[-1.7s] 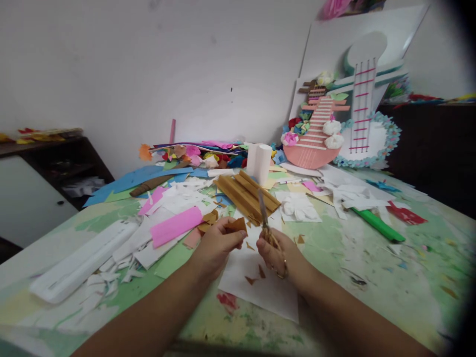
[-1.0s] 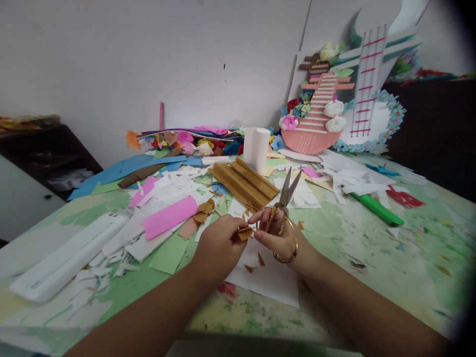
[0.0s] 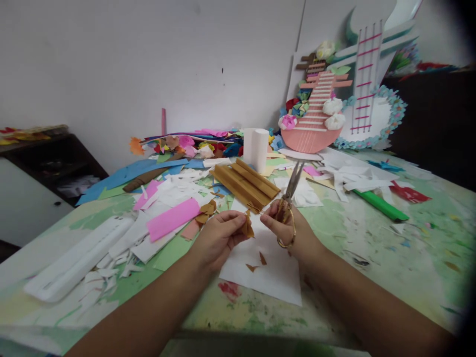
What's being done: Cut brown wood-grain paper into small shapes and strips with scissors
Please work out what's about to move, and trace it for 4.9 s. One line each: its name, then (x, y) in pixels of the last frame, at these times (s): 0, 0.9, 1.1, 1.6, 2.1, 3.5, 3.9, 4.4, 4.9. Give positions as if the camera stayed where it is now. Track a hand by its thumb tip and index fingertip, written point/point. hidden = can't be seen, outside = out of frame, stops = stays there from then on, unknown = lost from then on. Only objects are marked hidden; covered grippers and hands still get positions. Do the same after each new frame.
gold-handled scissors: (286, 202) (266, 216) (266, 218) (258, 223) (256, 227) (258, 222) (265, 220) (272, 206) (269, 207)
small brown paper piece: (248, 226) (252, 229) (240, 216) (232, 209) (240, 213) (233, 218) (242, 225) (249, 228) (250, 229)
left hand: (247, 216)/(245, 218) (253, 226)/(253, 226) (242, 213)/(239, 215) (233, 207)/(228, 206) (237, 211)/(234, 209) (234, 211)/(231, 215) (245, 218)/(245, 220) (250, 224)/(254, 223) (248, 225)/(256, 222)
right hand: (261, 217)/(270, 217) (252, 232)/(260, 232) (254, 227)/(264, 232) (247, 236)/(261, 236) (246, 240)/(259, 240) (250, 234)/(268, 241) (252, 225)/(265, 234) (253, 226)/(258, 224) (254, 230)/(257, 224)

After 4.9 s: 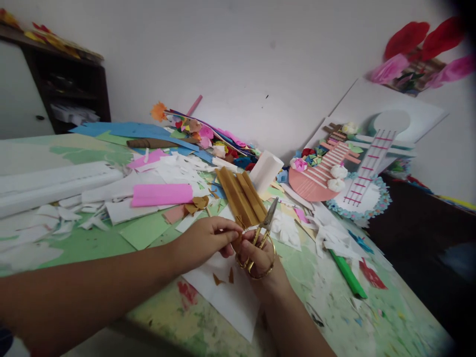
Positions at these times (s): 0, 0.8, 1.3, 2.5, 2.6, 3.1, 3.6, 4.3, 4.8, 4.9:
gold-handled scissors: (263, 229) (265, 227) (265, 229) (243, 241) (238, 246) (238, 247) (242, 249) (241, 252) (243, 249) (243, 249)
small brown paper piece: (237, 241) (238, 239) (241, 244) (225, 210) (224, 212) (230, 223) (232, 230) (228, 229) stops
left hand: (238, 237)/(245, 237) (236, 244)/(245, 235) (227, 248)/(246, 250) (230, 213)/(225, 219) (228, 211)/(221, 217) (233, 226)/(228, 228) (232, 234)/(231, 240) (230, 235)/(232, 236) (235, 234)/(231, 250) (237, 234)/(232, 248)
right hand: (242, 243)/(245, 239) (245, 245)/(251, 244) (246, 247)/(253, 247) (227, 253)/(232, 249) (223, 254)/(229, 252) (221, 258)/(224, 255) (226, 258)/(228, 255) (227, 259)/(235, 258) (228, 258)/(237, 259) (229, 258)/(238, 263)

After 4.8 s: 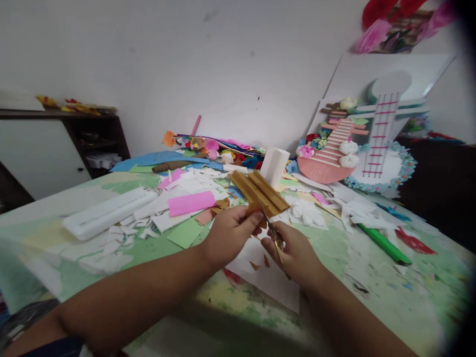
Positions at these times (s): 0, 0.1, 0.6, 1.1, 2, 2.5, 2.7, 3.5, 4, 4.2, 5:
gold-handled scissors: (271, 230) (271, 230) (270, 232) (269, 235) (268, 238) (267, 236) (270, 234) (298, 219) (298, 216) (289, 219) (269, 234)
small brown paper piece: (255, 209) (255, 210) (254, 214) (250, 218) (254, 231) (252, 229) (250, 224) (266, 235) (264, 220) (255, 208) (253, 209)
left hand: (261, 214)/(261, 229) (263, 213)/(261, 227) (257, 208)/(255, 223) (252, 205)/(248, 223) (259, 217)/(260, 229) (257, 215)/(256, 228) (256, 213)/(252, 228) (265, 237)/(270, 217) (264, 219)/(258, 217) (255, 207)/(253, 200) (257, 211)/(252, 204)
right hand: (260, 239)/(268, 241) (261, 239)/(270, 244) (259, 243)/(273, 252) (257, 246)/(271, 255) (255, 248)/(270, 255) (254, 247)/(269, 256) (258, 244)/(273, 255) (272, 230)/(277, 237) (278, 226)/(277, 233) (273, 229)/(276, 238) (253, 246)/(262, 241)

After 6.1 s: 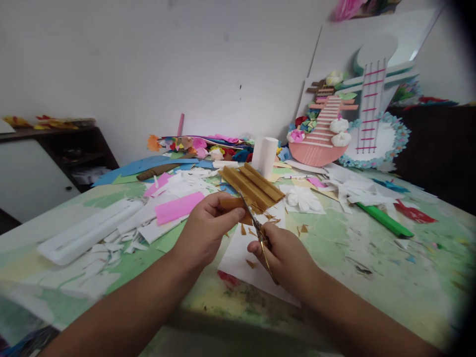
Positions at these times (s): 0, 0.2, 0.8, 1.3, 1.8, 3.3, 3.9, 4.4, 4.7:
gold-handled scissors: (258, 228) (257, 228) (257, 225) (257, 224) (259, 226) (298, 208) (302, 210) (312, 210) (313, 207)
small brown paper piece: (237, 209) (234, 209) (233, 211) (232, 210) (238, 219) (214, 202) hidden hidden hidden
large creased brown paper sheet: (253, 186) (253, 186) (253, 186) (253, 186) (253, 186) (253, 186) (253, 186) (255, 185) (250, 164)
left hand: (243, 210)/(240, 204) (239, 201)/(241, 203) (235, 198)/(237, 210) (234, 200)/(235, 213) (240, 206)/(244, 219) (203, 194)/(201, 194) (202, 177)/(222, 175) (248, 193)/(248, 190) unknown
right hand: (247, 242)/(263, 248) (246, 243)/(263, 248) (248, 239)/(265, 243) (249, 238)/(265, 242) (248, 241)/(268, 246) (302, 203)/(292, 210) (306, 205)/(294, 208) (314, 201)/(302, 204) (319, 200)/(305, 200)

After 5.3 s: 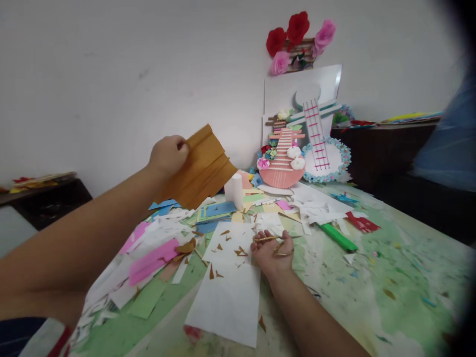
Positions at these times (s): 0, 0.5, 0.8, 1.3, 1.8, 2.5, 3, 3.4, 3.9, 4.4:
gold-handled scissors: (279, 238) (285, 239) (283, 240) (281, 240) (276, 231) (265, 231) (266, 231) (280, 224) (282, 227) (213, 265)
large creased brown paper sheet: (197, 169) (213, 266) (205, 287) (207, 288) (207, 280) (206, 291) (209, 293) (182, 254) (175, 301) (187, 297)
left hand: (187, 146)/(190, 149) (215, 304)/(218, 305) (203, 337)/(204, 334) (183, 332)/(192, 304) (154, 332)/(161, 322) (164, 354)/(167, 350) (175, 321)/(178, 321) (140, 279)/(154, 273) outside (169, 307)/(179, 297)
right hand: (281, 232)/(270, 233) (292, 234)/(280, 233) (291, 234)/(278, 234) (282, 228)/(271, 236) (264, 234)/(269, 235) (253, 239)/(259, 239) (254, 239)/(259, 239) (266, 231)/(270, 233) (268, 231)/(271, 234) (212, 291)/(221, 273)

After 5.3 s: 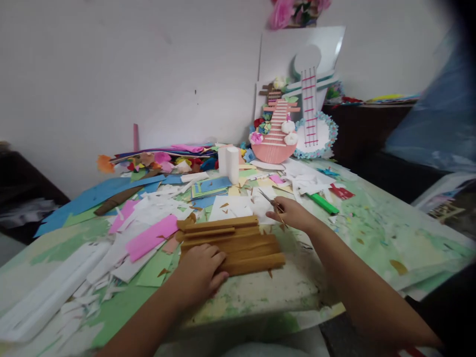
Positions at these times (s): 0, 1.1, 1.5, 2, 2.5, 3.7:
gold-handled scissors: (274, 205) (310, 211) (304, 244) (310, 262) (309, 258) (305, 254)
left hand: (226, 275)/(227, 262) (233, 256)/(240, 247) (258, 264)/(258, 256) (269, 263)/(272, 251) stops
right hand: (267, 214)/(277, 214) (298, 213)/(301, 218) (305, 250)/(306, 242) (322, 274)/(314, 258) (322, 268)/(315, 254) (309, 265)/(312, 253)

